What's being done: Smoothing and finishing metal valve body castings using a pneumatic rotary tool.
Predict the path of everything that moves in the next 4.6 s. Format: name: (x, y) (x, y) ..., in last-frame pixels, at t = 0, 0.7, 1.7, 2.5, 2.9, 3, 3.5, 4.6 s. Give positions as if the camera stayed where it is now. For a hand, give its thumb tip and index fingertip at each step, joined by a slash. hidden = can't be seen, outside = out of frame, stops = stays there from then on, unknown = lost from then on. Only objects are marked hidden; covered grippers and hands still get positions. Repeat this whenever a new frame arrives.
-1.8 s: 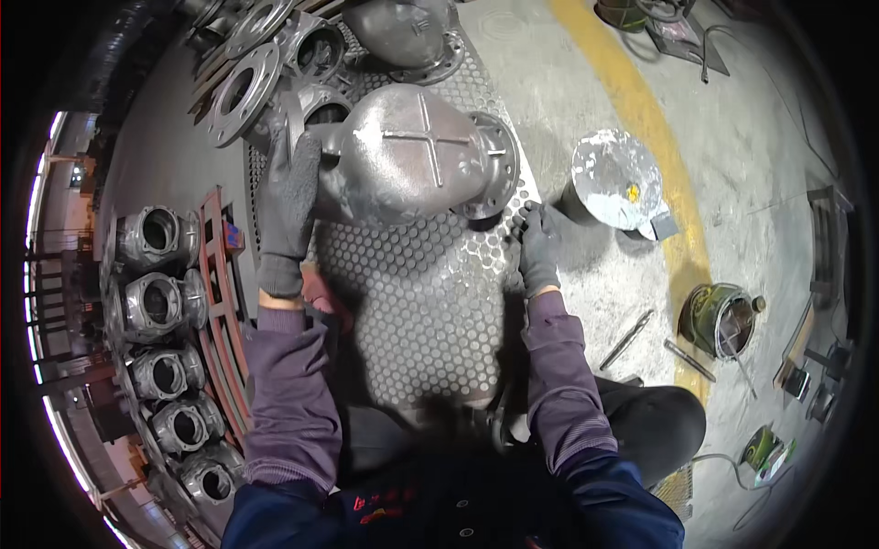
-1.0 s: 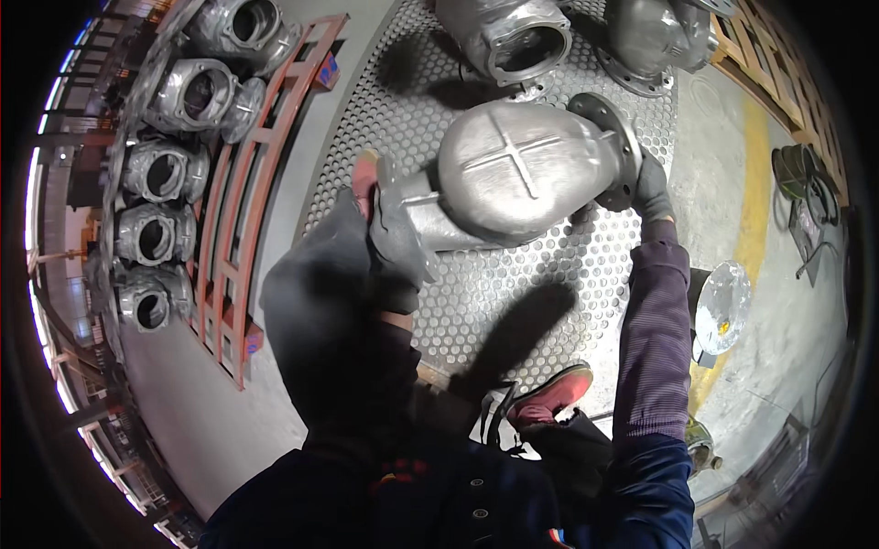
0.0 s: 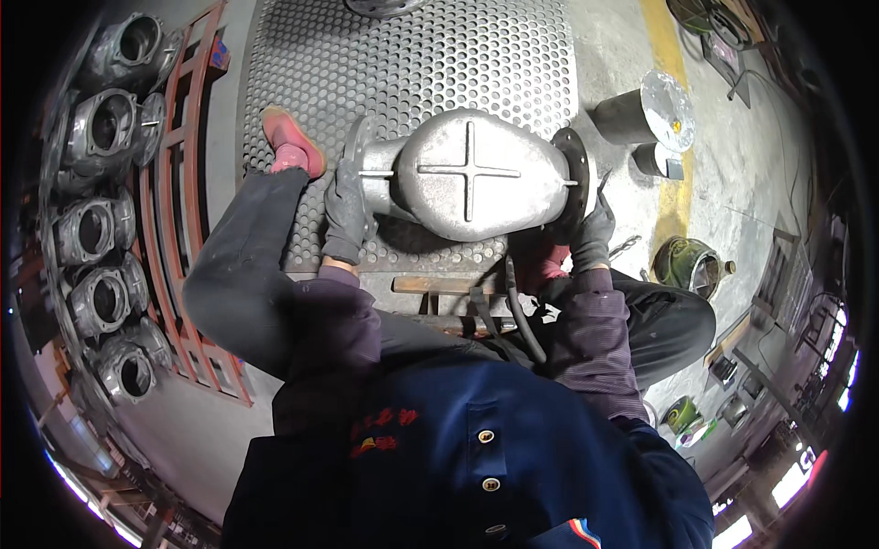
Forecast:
silver flanged valve body casting: (470, 174) (475, 176) (474, 174) (476, 174) (473, 175) (471, 174) (484, 151) (466, 131)
small flat putty scraper: (604, 180) (515, 220) (498, 187) (500, 195) (633, 181) (640, 172) (608, 114) (522, 152)
left hand: (348, 171)/(355, 167) (354, 166)/(363, 162) (356, 161)/(366, 153) (356, 162)/(365, 157) (356, 159)/(364, 151) (352, 161)/(362, 153) (362, 105)/(380, 117) (392, 90)/(360, 73)
right hand: (579, 200)/(586, 185) (514, 227)/(502, 245) (515, 219)/(519, 222) (532, 225)/(519, 208) (621, 197)/(626, 181) (624, 185)/(632, 172) (602, 126)/(607, 120) (556, 174)/(531, 161)

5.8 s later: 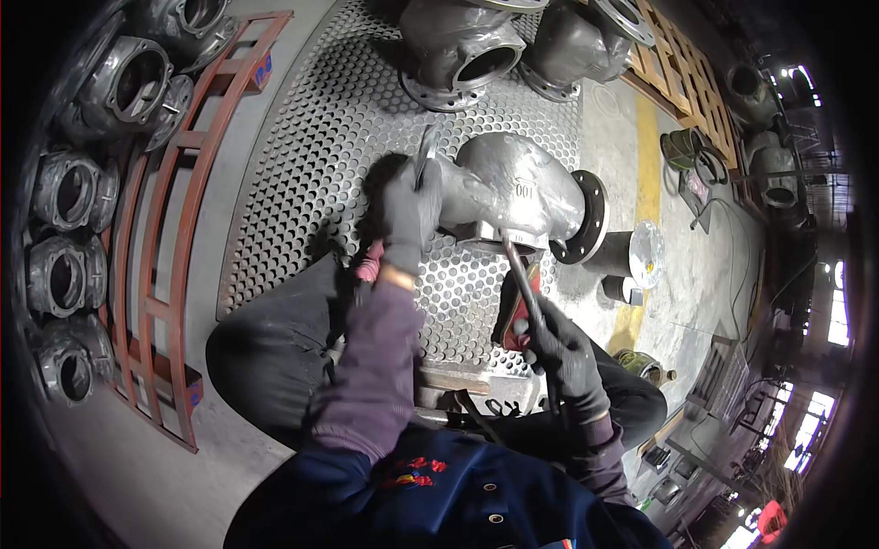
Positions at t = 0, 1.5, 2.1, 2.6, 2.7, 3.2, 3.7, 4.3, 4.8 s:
pneumatic rotary tool with hose: (527, 292) (527, 119) (513, 134) (497, 168) (505, 159) (504, 182) (513, 175) (516, 162) (522, 128)
small flat putty scraper: (424, 151) (419, 182) (402, 185) (408, 183) (406, 186) stops
left hand: (438, 167)/(428, 172) (411, 205)/(422, 188) (407, 197)/(411, 183) (399, 206)/(422, 183) (397, 209)/(422, 183) (402, 205)/(424, 185) (404, 203)/(423, 188) (399, 198)/(421, 182) (412, 197)/(412, 188)
right hand: (541, 321)/(529, 297) (507, 136)/(508, 144) (508, 149)/(496, 141) (500, 172)/(491, 163) (506, 175)/(498, 168) (506, 189)/(501, 178) (510, 198)/(510, 195) (512, 169)/(505, 170) (525, 126)/(524, 131)

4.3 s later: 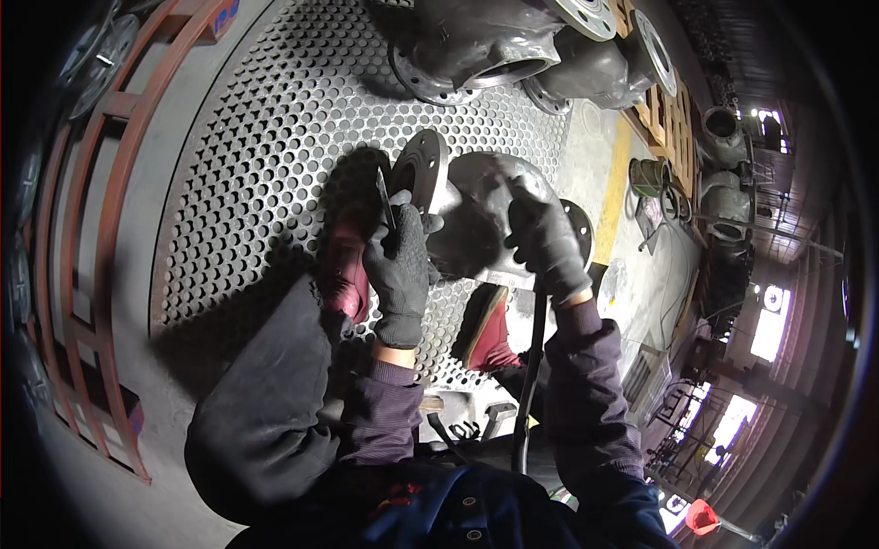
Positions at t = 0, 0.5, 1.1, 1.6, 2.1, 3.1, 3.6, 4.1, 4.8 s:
pneumatic rotary tool with hose: (519, 196) (534, 160) (506, 231) (511, 238) (508, 224) (444, 349) (414, 388) (456, 359) (456, 359)
small flat putty scraper: (385, 196) (378, 199) (372, 198) (372, 197) (367, 195) (439, 304) (465, 341) (542, 268) (519, 252)
left hand: (376, 217)/(401, 195) (392, 216)/(389, 201) (390, 212)/(398, 193) (399, 211)/(404, 196) (394, 208)/(399, 195) (473, 368)/(475, 362) (439, 353)/(440, 353) (435, 213)/(407, 184) (409, 180)/(391, 169)
right hand: (514, 205)/(501, 199) (538, 159)/(530, 160) (516, 248)/(506, 233) (534, 264)/(520, 253) (526, 244)/(510, 228) (450, 377)/(446, 388) (457, 361)/(448, 340) (538, 282)/(540, 267) (516, 269)/(513, 262)

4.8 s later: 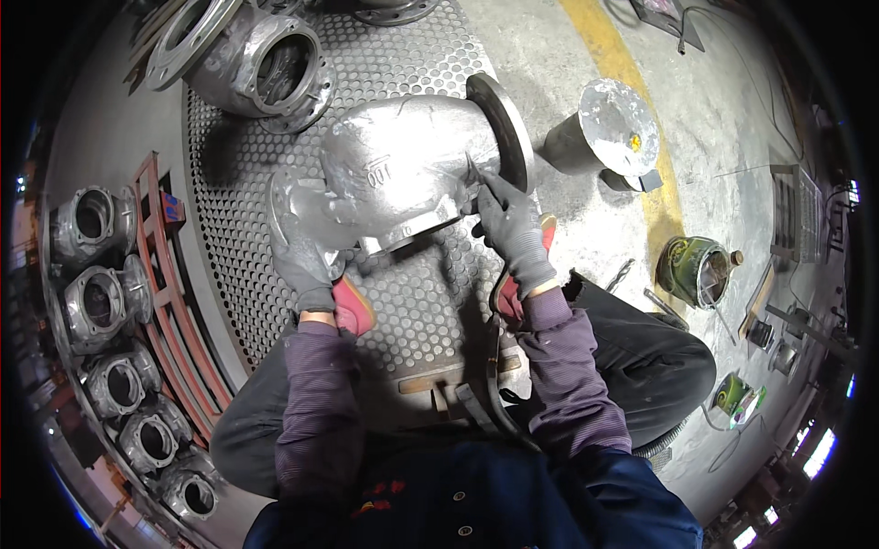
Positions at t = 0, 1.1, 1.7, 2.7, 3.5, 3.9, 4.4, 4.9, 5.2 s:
small flat putty scraper: (475, 169) (497, 157) (417, 240) (376, 213) (375, 224) (383, 220) (369, 203) (360, 217) (377, 219)
left hand: (287, 217)/(289, 212) (293, 215)/(290, 210) (287, 215)/(296, 207) (303, 212)/(293, 204) stops
right hand: (481, 189)/(482, 181) (491, 183)/(488, 171) (435, 259)/(423, 240) (405, 248)/(389, 209) (382, 238)/(395, 248) (394, 241)/(403, 246) (387, 233)/(395, 223) (368, 238)/(374, 236) (392, 238)/(384, 242)

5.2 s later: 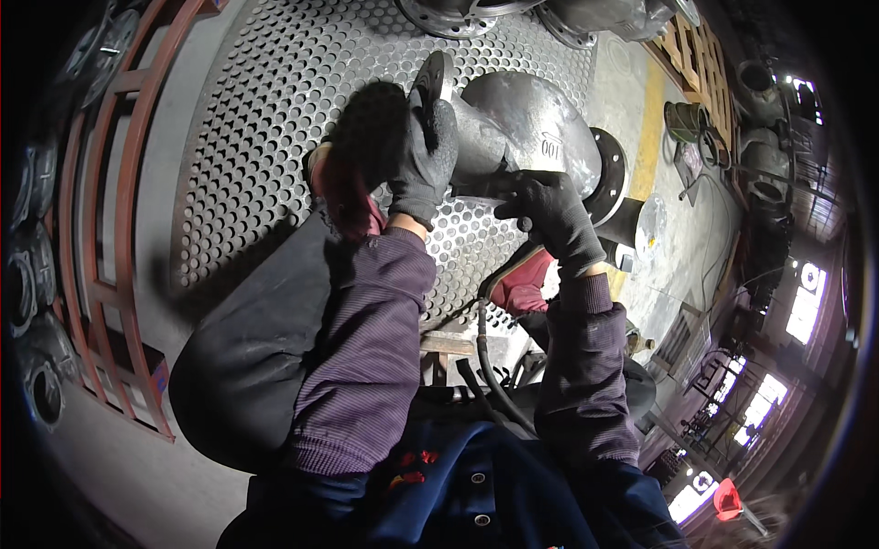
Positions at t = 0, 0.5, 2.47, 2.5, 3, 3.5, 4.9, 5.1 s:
silver flanged valve body casting: (519, 137) (518, 139) (504, 139) (504, 139) (504, 139) (504, 139) (501, 175) (465, 204)
small flat putty scraper: (503, 172) hidden (551, 268) (552, 269) (577, 262) (585, 250) hidden hidden
left hand: (442, 110)/(415, 92) (443, 107)/(415, 89) (456, 147)/(472, 105) (453, 146)/(468, 105) (474, 117)/(478, 81) (398, 220)/(393, 191) (375, 122)/(385, 118) (310, 154)/(313, 138)
right hand: (505, 195)/(491, 192) (490, 173)/(476, 180) (546, 319)/(558, 274) (545, 318)/(558, 272) (572, 294)/(575, 266) (582, 273)/(579, 255) (563, 219)/(577, 198) (547, 254)/(551, 238)

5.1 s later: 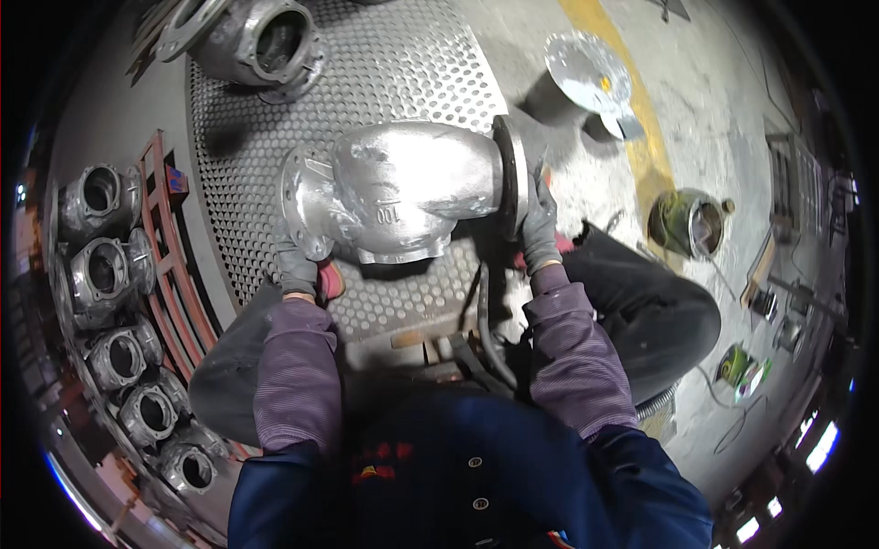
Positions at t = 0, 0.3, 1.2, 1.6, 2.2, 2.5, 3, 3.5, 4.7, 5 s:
silver flanged valve body casting: (405, 189) (395, 205) (393, 197) (396, 193) (396, 194) (392, 195) (395, 194) (390, 192) (399, 184) (403, 183)
small flat putty scraper: hidden hidden (597, 111) (586, 118) (468, 180) (473, 196) (472, 192) (447, 193) (488, 178) (490, 190)
left hand: (274, 238)/(275, 225) (292, 249)/(280, 234) (289, 239)/(269, 222) (293, 233)/(283, 218) (279, 229)/(275, 211) (279, 231)/(270, 216) (278, 229)/(272, 215) (272, 225)/(270, 210) (275, 218)/(270, 204) (273, 215)/(274, 201)
right hand: (509, 178)/(504, 160) (547, 184)/(556, 166) (602, 135)/(605, 133) (584, 139)/(573, 138) (477, 215)/(478, 188) (486, 204)/(486, 201) (473, 198)/(473, 211) (473, 196)/(464, 200) (493, 199)/(496, 189) (497, 196)/(495, 205)

